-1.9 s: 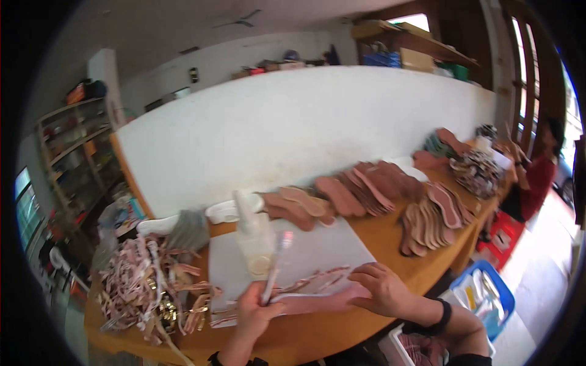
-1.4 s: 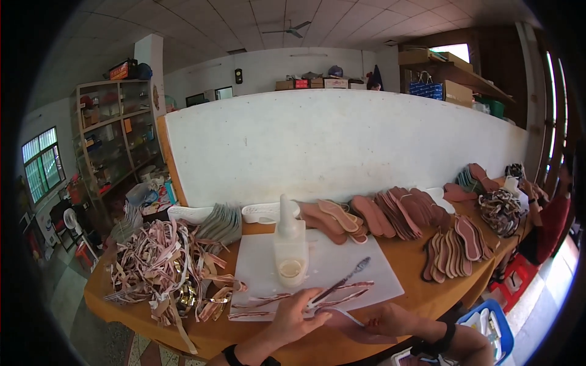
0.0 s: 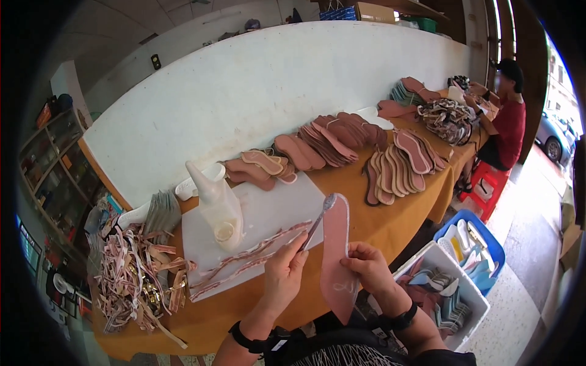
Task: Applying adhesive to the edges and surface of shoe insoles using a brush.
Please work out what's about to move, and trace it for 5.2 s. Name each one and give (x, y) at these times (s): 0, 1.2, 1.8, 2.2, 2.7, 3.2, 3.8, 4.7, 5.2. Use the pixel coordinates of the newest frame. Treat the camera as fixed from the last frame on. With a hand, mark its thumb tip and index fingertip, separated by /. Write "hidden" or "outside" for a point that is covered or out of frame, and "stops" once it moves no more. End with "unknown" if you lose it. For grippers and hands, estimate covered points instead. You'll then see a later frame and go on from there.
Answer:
pink pointed-toe insole: (338, 259) (314, 251) (305, 239) (306, 232) (306, 208) (266, 249) (287, 235) (292, 235) (295, 236)
toothbrush: (311, 231) (284, 261) (268, 273) (267, 279) (230, 262) (244, 235) (255, 229) (264, 238) (268, 248)
left hand: (306, 252)/(305, 235) (278, 284)/(276, 269) (265, 293)/(261, 278) (263, 304)/(258, 288) (236, 293)/(229, 276) (263, 261)/(251, 245) (254, 255)/(248, 240) (261, 262)/(257, 247) (267, 271)/(260, 256)
right hand: (344, 260)/(341, 251) (320, 244)/(318, 238) (313, 231)/(312, 227) (315, 225)/(314, 221) (305, 219)/(309, 215) (280, 253)/(278, 251) (288, 253)/(284, 244) (294, 253)/(290, 243) (296, 248)/(292, 241)

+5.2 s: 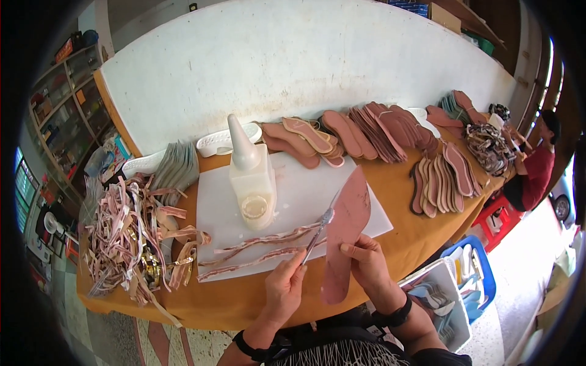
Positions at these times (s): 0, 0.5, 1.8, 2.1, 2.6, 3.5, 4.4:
pink pointed-toe insole: (345, 233) (348, 234) (351, 219) (349, 220) (354, 217) (332, 229) (368, 250)
toothbrush: (313, 241) (317, 251) (300, 278) (298, 278) (291, 268) (266, 216) (231, 225)
left hand: (304, 267)/(303, 249) (307, 275)/(307, 259) (288, 301)/(289, 286) (287, 302)/(287, 287) (284, 295)/(281, 279) (294, 246)/(274, 229) (226, 240)/(225, 227)
right hand: (344, 247)/(341, 238) (348, 238)/(343, 230) (357, 212)/(353, 208) (355, 213)/(352, 208) (360, 213)/(359, 210) (333, 230)/(327, 232) (375, 241)/(369, 235)

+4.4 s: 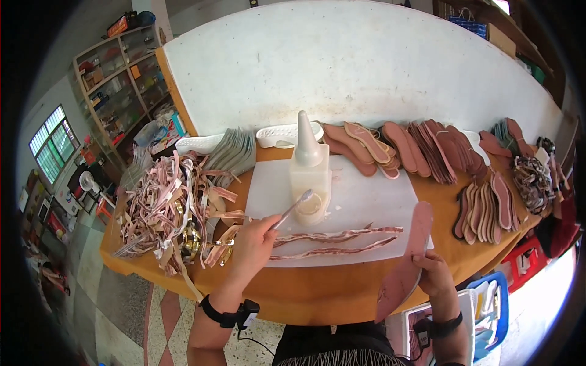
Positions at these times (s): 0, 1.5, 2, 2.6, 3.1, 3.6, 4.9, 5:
pink pointed-toe insole: (407, 264) (372, 259) (371, 262) (372, 263) (372, 259) (376, 258) (393, 245) (393, 245)
toothbrush: (285, 216) (308, 209) (352, 222) (348, 218) (352, 225) (355, 243) (340, 272) (340, 272)
left hand: (276, 229)/(278, 217) (287, 231)/(291, 217) (332, 240)/(339, 226) (328, 238)/(332, 223) (334, 248)/(336, 234) (339, 263)/(342, 250) (323, 291)/(328, 276) (322, 291)/(327, 277)
right hand: (415, 257)/(411, 250) (377, 258)/(374, 253) (373, 265)/(369, 258) (376, 263)/(373, 256) (377, 259)/(376, 251) (385, 253)/(381, 245) (407, 235)/(402, 230) (407, 235)/(403, 230)

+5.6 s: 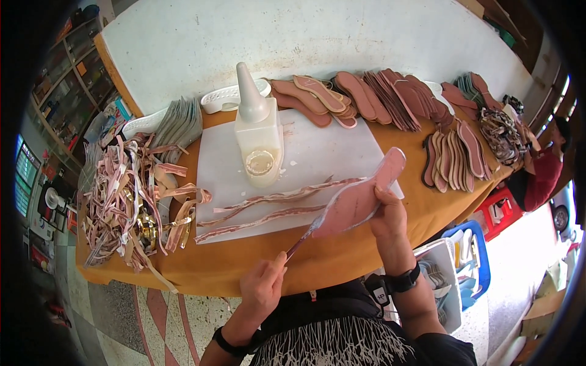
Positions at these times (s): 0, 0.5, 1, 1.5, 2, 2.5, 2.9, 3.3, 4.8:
pink pointed-toe insole: (363, 197) (390, 186) (390, 214) (374, 221) (417, 237) (415, 235) (400, 229) (376, 228) (367, 226)
toothbrush: (298, 244) (241, 206) (251, 166) (244, 173) stops
pink edging strip: (270, 218) (270, 218) (270, 218) (270, 218) (270, 218) (270, 218) (290, 217) (295, 222) (288, 243)
left hand: (284, 269)/(284, 253) (236, 234)/(232, 220) (248, 176)/(246, 169) (370, 221)/(371, 221) (408, 242)/(403, 241) (347, 191)/(345, 191) (357, 192)/(355, 187) stops
right hand: (378, 186)/(372, 181) (404, 186)/(405, 182) (395, 210)/(400, 208) (386, 230)/(387, 227) (425, 228)/(422, 220) (422, 228)/(420, 219) (405, 229)/(403, 221) (382, 229)/(377, 217) (370, 225)/(367, 215)

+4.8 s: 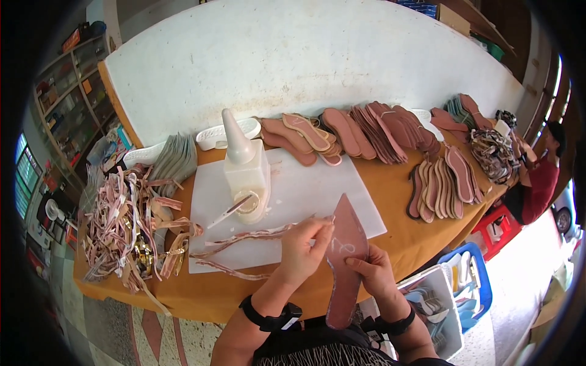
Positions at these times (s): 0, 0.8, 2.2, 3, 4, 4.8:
pink pointed-toe insole: (346, 261) (352, 260) (351, 260) (361, 254) stops
pink edging strip: (266, 276) (310, 267) (325, 283) (335, 279) (351, 257) (342, 278)
left hand: (330, 228)/(328, 224) (331, 227)/(335, 229) (340, 228)/(338, 232) (339, 240)/(349, 241) (345, 256)/(345, 255) (334, 230)/(337, 232)
right hand: (349, 260)/(347, 251) (357, 259)/(353, 249) (355, 261)/(351, 251) (369, 251)/(365, 240) (370, 246)/(368, 234) (367, 253)/(365, 240)

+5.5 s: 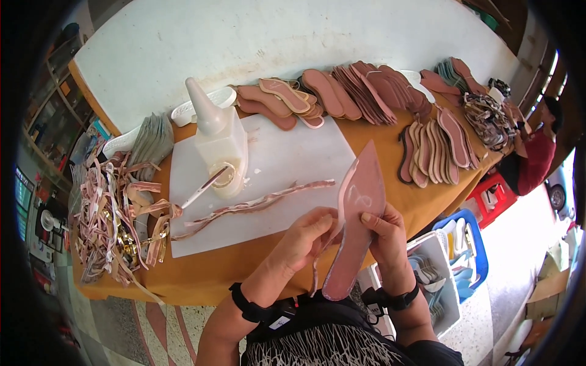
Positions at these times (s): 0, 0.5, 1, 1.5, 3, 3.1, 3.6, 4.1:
pink pointed-toe insole: (355, 221) (354, 223) (354, 225) (351, 226) (358, 216) (364, 214) (372, 210) (371, 201)
pink edging strip: (328, 243) (334, 243) (333, 247) (337, 240) (346, 228) (346, 233) (348, 230) (348, 223)
left hand: (328, 214)/(342, 215) (334, 228)/(334, 228) (340, 233)/(339, 236) (342, 231)/(342, 238) (343, 229)/(340, 227) (343, 231)/(342, 228) (343, 236)/(341, 237) (345, 226)/(341, 227)
right hand: (365, 216)/(361, 202) (364, 216)/(360, 204) (361, 219)/(359, 207) (360, 221)/(356, 209) (352, 225)/(350, 217) (355, 221)/(354, 216) (360, 217)/(361, 211) (362, 219)/(353, 211)

